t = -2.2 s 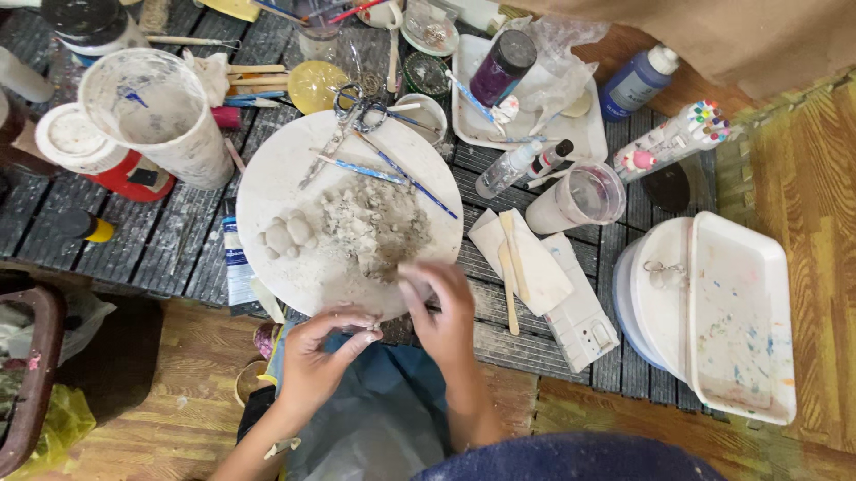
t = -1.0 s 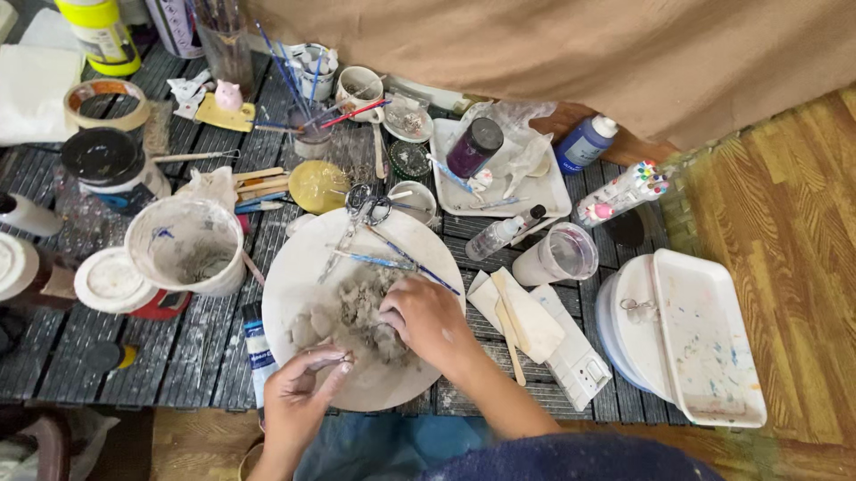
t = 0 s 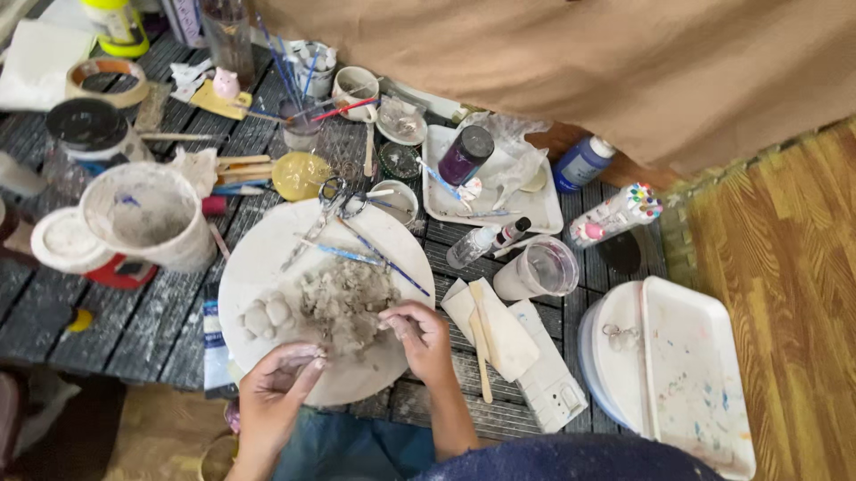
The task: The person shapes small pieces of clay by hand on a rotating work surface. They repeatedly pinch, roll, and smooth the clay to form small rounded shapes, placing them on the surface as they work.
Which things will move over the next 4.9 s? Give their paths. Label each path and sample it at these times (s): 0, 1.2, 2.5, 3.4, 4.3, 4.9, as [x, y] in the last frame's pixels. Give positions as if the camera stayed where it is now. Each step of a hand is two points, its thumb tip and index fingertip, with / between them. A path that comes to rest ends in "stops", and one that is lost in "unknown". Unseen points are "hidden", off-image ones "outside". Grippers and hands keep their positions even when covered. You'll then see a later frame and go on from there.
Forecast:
small gray clay piece: [322, 355] hidden hidden hidden [360, 374] [367, 373]
tiny gray clay bit: [383, 323] [373, 324] hidden [413, 353] [412, 362] [400, 363]
left hand: [319, 369]/[317, 353] [348, 400]/[345, 376] [358, 377]/[350, 363] [333, 393]/[331, 380] [356, 387]/[359, 365] [364, 383]/[368, 362]
right hand: [391, 318]/[384, 316] [386, 323]/[384, 317] [380, 322]/[368, 307] [420, 356]/[425, 354] [412, 361]/[422, 358] [410, 355]/[413, 353]

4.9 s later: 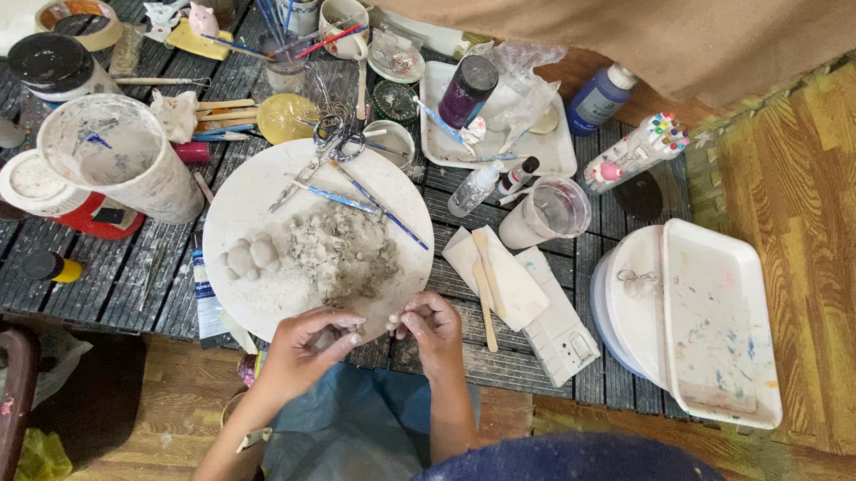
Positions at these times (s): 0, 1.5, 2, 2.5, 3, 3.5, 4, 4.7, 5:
right hand: [405, 311]/[407, 309] [407, 326]/[412, 316] [405, 328]/[408, 319] [409, 323]/[408, 319] [410, 320]/[407, 315] [395, 322]/[396, 316] [378, 330]/[377, 325] stops

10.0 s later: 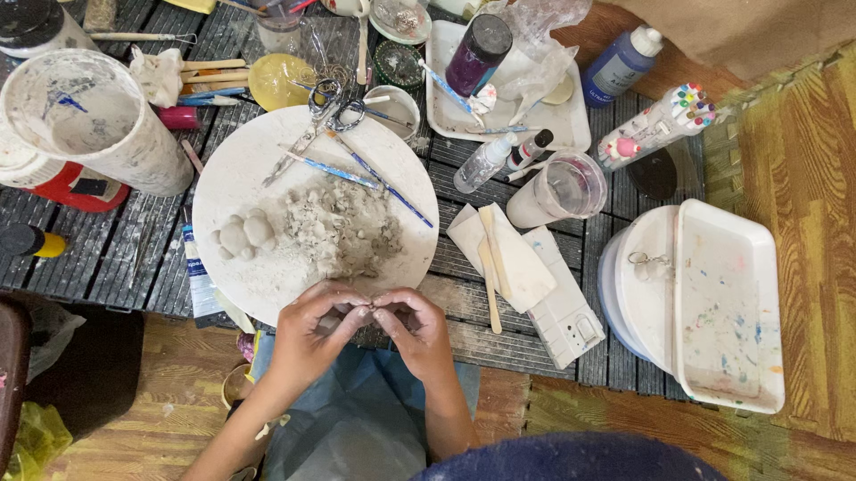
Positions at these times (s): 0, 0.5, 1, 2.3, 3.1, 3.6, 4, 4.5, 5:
small clear spray bottle: [483, 163] [483, 163] [483, 163] [483, 163] [483, 163] [528, 211] [367, 314] [365, 323] [437, 276]
small gray clay piece: [370, 307] [371, 309] [374, 307] [371, 308] [345, 303] [337, 293] [334, 288] [333, 289] [342, 296]
left hand: [362, 312]/[360, 300] [362, 312]/[361, 302] [364, 317]/[362, 302] [366, 316]/[356, 282] [342, 312]/[344, 291] [329, 301]/[336, 279] [326, 296]/[337, 277] [327, 298]/[338, 281] [337, 305]/[345, 286]
right hand: [379, 314]/[379, 304] [383, 312]/[384, 304] [379, 313]/[381, 303] [380, 312]/[383, 303] [467, 173]/[526, 149] [502, 218]/[574, 199] [356, 329]/[354, 282] [344, 339]/[347, 293] [410, 278]/[463, 234]

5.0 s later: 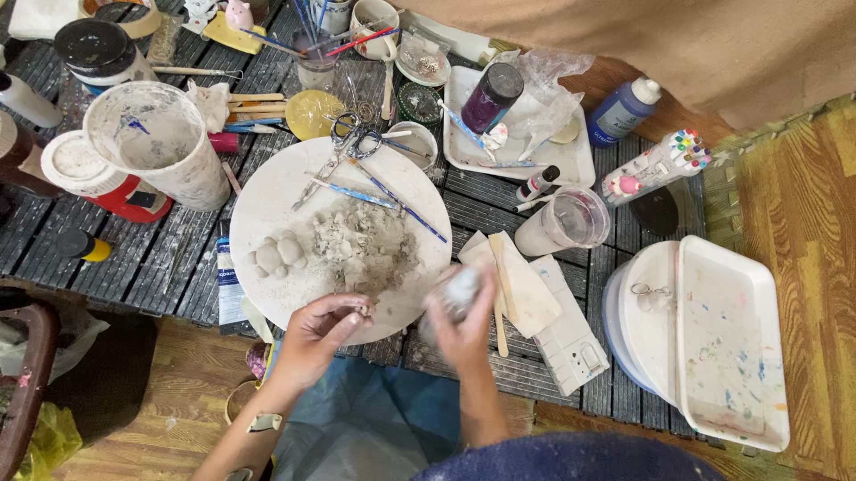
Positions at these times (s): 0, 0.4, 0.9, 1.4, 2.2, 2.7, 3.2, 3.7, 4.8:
small gray clay piece: [362, 313] [373, 317] [389, 323] [390, 330] [388, 325] [392, 326] [390, 328] [394, 326] [388, 333]
left hand: [358, 321]/[366, 303] [368, 324]/[375, 309] [380, 335]/[381, 300] [381, 336]/[381, 297] [379, 332]/[378, 290] [382, 329]/[381, 293] [379, 333]/[375, 299] [355, 343]/[365, 323] [382, 345]/[375, 318]
right hand: [427, 298]/[479, 258] [438, 288]/[486, 259] [398, 333]/[399, 318] [398, 336]/[401, 326] [391, 329]/[398, 322] [394, 328]/[404, 324] [392, 333]/[401, 323] [398, 335]/[404, 321] [396, 339]/[395, 328]

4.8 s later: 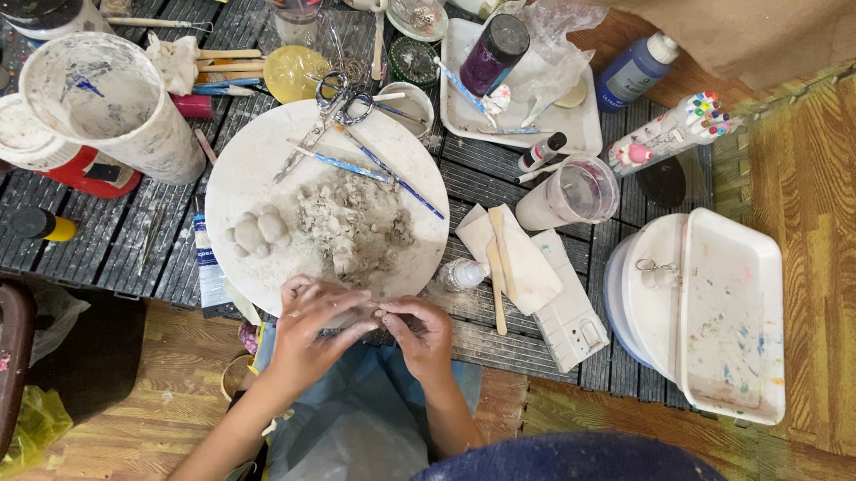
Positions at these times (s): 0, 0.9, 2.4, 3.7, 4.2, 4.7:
left hand: [372, 327]/[364, 299] [362, 331]/[370, 313] [365, 328]/[366, 317] [364, 335]/[353, 305] [365, 333]/[361, 313] [351, 332]/[365, 317]

